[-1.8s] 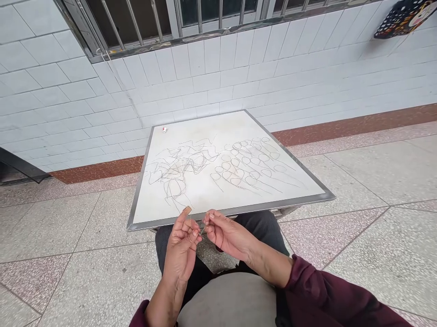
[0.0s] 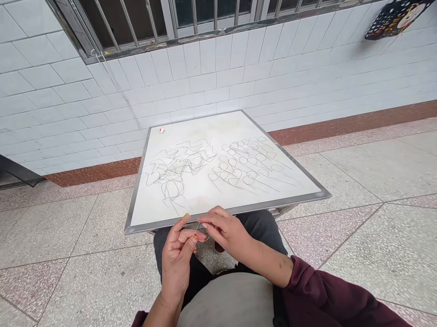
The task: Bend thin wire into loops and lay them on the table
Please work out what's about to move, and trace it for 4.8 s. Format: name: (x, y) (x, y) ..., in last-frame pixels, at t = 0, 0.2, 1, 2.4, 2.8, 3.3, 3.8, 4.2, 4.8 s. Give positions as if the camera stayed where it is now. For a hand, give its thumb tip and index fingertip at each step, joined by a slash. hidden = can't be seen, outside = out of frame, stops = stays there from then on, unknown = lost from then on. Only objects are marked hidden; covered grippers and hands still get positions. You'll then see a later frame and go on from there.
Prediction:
thin wire piece: (201, 230) (201, 231) (202, 234) (194, 228) (193, 226) (191, 228) (188, 225) (198, 225) (199, 228)
left hand: (195, 235)/(187, 217) (196, 239)/(187, 220) (200, 242)/(189, 218) (188, 232)/(179, 216) (184, 231)/(176, 217) (184, 229)/(174, 216) (180, 227)/(171, 215) (194, 230)/(186, 215) (194, 231)/(187, 217)
right hand: (207, 225)/(197, 223) (209, 225)/(198, 223) (208, 227)/(200, 230) (200, 226)/(197, 223) (195, 237)/(195, 244) (192, 236)/(192, 245) (196, 243)/(193, 234) (203, 223)/(203, 228) (205, 224)/(202, 224)

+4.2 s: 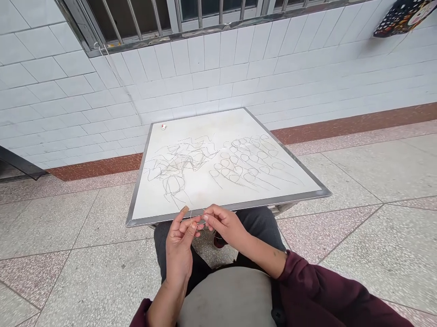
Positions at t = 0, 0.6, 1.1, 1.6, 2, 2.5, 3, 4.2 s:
thin wire piece: (199, 219) (200, 222) (198, 219) (194, 225) (194, 223) (207, 229) (210, 229) (210, 196)
left hand: (195, 224)/(187, 209) (195, 224)/(188, 211) (194, 224)/(188, 212) (187, 225)/(181, 213) (186, 224)/(175, 208) (204, 229)/(196, 212) (206, 230)/(201, 215) (213, 217)/(201, 205)
right hand: (204, 217)/(204, 221) (206, 218)/(203, 218) (197, 228)/(196, 239) (193, 237)/(191, 249) (203, 230)/(198, 223) (202, 221)/(201, 222) (205, 222)/(206, 223) (209, 213)/(210, 214)

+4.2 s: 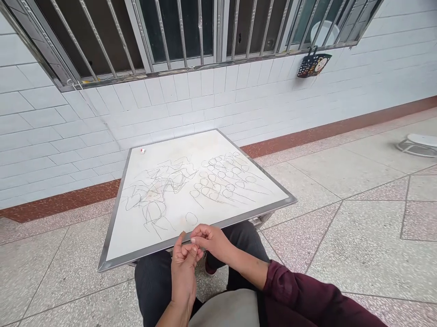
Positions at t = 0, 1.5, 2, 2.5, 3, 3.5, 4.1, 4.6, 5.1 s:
thin wire piece: (192, 221) hidden (213, 153) stops

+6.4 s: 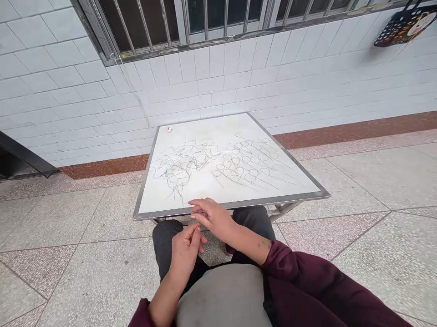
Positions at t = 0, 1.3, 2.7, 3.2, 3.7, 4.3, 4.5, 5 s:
thin wire piece: (197, 221) (195, 220) (198, 231) (194, 233) (191, 228) (196, 227) (197, 224) (193, 227)
left hand: (200, 228)/(205, 226) (192, 222)/(197, 219) (185, 226)/(183, 214) (184, 227)/(183, 213) (185, 228)/(186, 214) (192, 233)/(195, 214) (191, 234)/(196, 215) (191, 230)/(195, 211)
right hand: (193, 215)/(188, 205) (196, 212)/(194, 215) (194, 226)/(189, 227) (192, 229)/(185, 229) (193, 226)/(190, 228) (199, 219)/(197, 221) (201, 217)/(199, 218) (196, 228)/(194, 232)

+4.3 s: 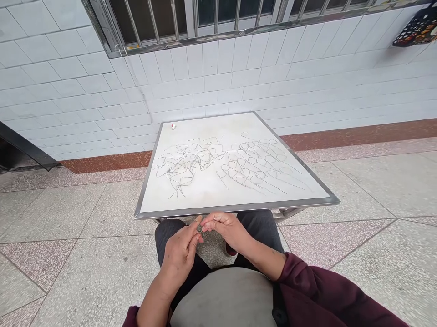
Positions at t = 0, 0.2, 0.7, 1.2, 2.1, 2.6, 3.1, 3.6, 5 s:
thin wire piece: (200, 229) (201, 226) (197, 229) (199, 228) (204, 221) (201, 222) stops
left hand: (197, 237)/(201, 217) (196, 237)/(201, 218) (195, 234)/(201, 214) (194, 234)/(200, 214) (199, 229)/(201, 213) (195, 222)/(188, 206) (200, 224)/(185, 208) (198, 225)/(185, 209) (195, 232)/(185, 215)
right hand: (205, 223)/(202, 225) (208, 220)/(204, 222) (202, 232)/(200, 236) (202, 225)/(200, 230) (202, 220)/(203, 224) (203, 219)/(204, 222) (202, 219)/(203, 223) (202, 219)/(202, 222) (203, 217)/(198, 216)

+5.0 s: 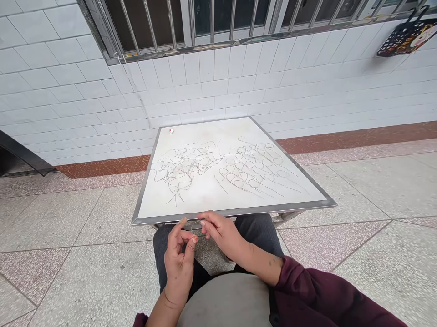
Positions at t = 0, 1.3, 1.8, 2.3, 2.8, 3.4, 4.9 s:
thin wire piece: (197, 230) (198, 230) (198, 231) (197, 230) (196, 234) (198, 241) (199, 235)
left hand: (194, 237)/(184, 221) (198, 239)/(186, 223) (196, 240)/(185, 224) (197, 241)/(186, 221) (199, 243)/(187, 220) (201, 241)/(193, 219) (198, 240)/(187, 219)
right hand: (202, 222)/(197, 221) (204, 222)/(202, 223) (206, 222)/(202, 225) (201, 222)/(202, 224) (197, 230)/(194, 230) (198, 231)/(195, 237) (200, 224)/(199, 226)

